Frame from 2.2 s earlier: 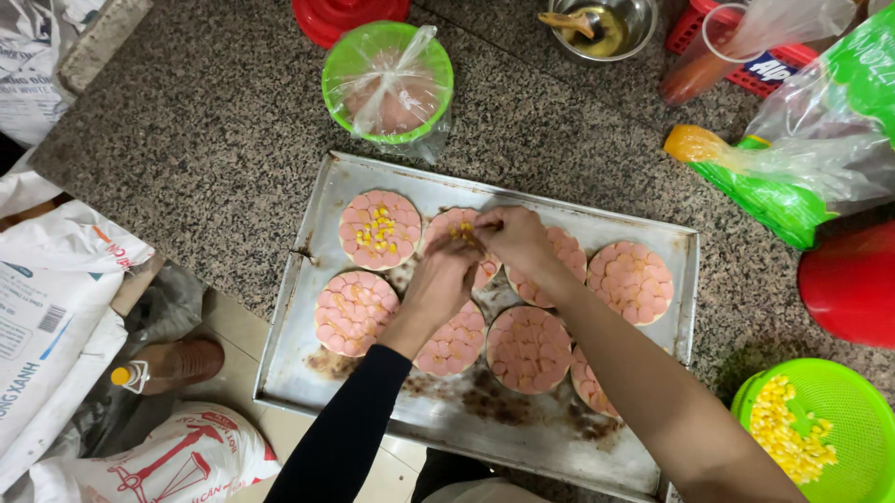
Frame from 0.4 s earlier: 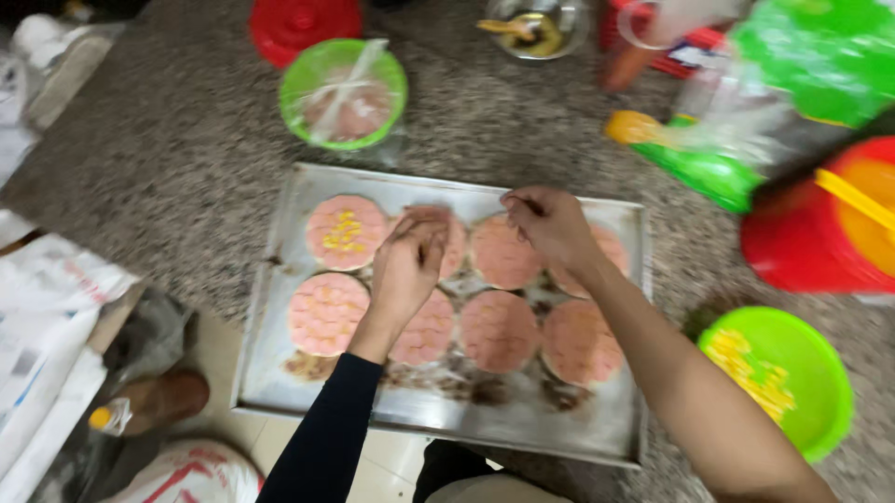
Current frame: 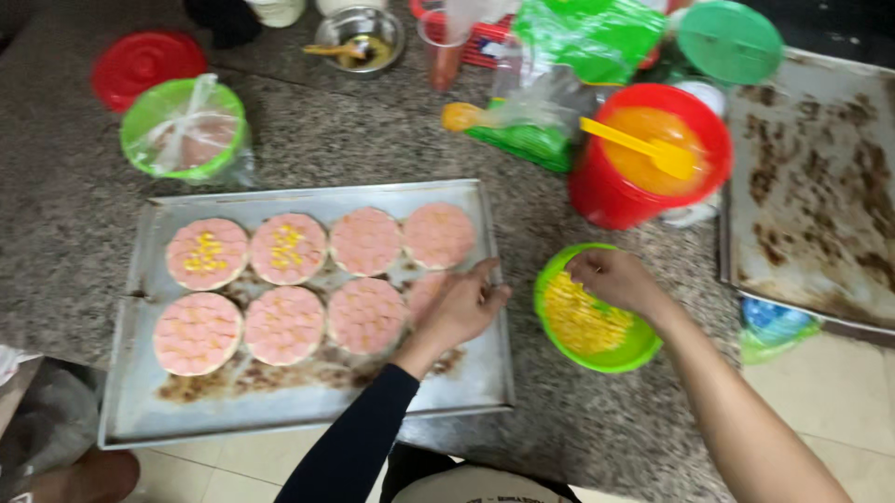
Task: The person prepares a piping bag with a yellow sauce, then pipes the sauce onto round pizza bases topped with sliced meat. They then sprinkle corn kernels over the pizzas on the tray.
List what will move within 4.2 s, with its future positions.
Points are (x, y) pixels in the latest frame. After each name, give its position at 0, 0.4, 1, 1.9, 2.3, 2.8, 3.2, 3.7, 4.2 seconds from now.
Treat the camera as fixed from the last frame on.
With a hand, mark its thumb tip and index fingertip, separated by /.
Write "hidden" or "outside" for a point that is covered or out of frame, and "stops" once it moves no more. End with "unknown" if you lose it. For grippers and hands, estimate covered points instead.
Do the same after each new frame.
handful of yellow corn kernels: hidden hidden (589, 296) (408, 247) (373, 239) (372, 237) (370, 239) (370, 239) (372, 248)
left hand: (505, 294)/(494, 262) (545, 335)/(527, 287) (519, 313)/(506, 293) (411, 248)/(399, 219) (368, 236)/(372, 224) (355, 230)/(361, 218) (350, 240)/(357, 231) (343, 228)/(353, 214) (355, 250)/(367, 231)
right hand: (573, 268)/(572, 268) (540, 300)/(553, 278) (570, 282)/(574, 290) (403, 224)/(393, 230) (380, 240)/(379, 237) (385, 235)/(379, 229) (388, 242)/(380, 235) (390, 224)/(387, 230) (385, 233)/(376, 233)

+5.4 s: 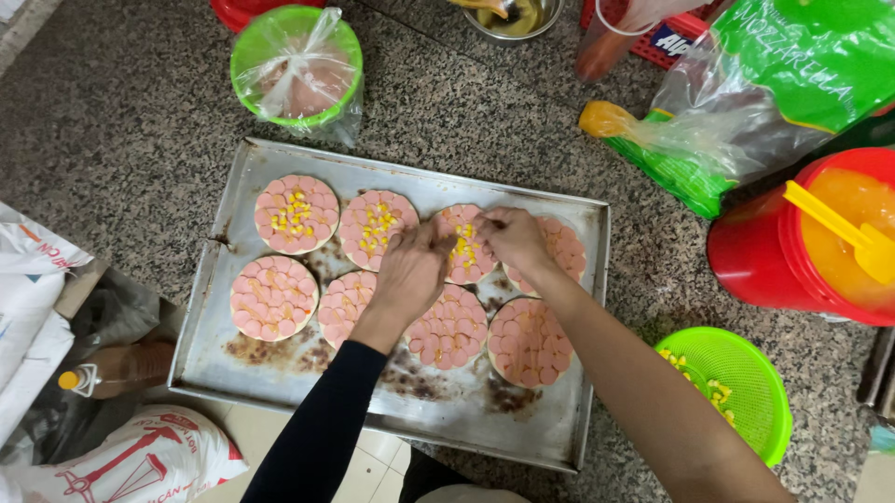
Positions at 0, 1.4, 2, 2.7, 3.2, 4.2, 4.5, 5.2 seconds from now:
handful of yellow corn kernels: hidden hidden hidden (692, 375) (661, 333) (542, 263) stops
left hand: (443, 259)/(450, 242) (636, 360)/(617, 314) (640, 395)/(623, 337) (626, 378)/(626, 345) (609, 318)/(606, 298) (535, 250)/(543, 239) (528, 243)/(537, 236) (527, 254)/(538, 239)
right hand: (482, 223)/(477, 226) (697, 354)/(687, 352) (669, 357)/(665, 377) (689, 350)/(678, 366) (653, 302)/(643, 319) (554, 245)/(548, 243) (562, 246)/(549, 237) (557, 238)/(552, 234)

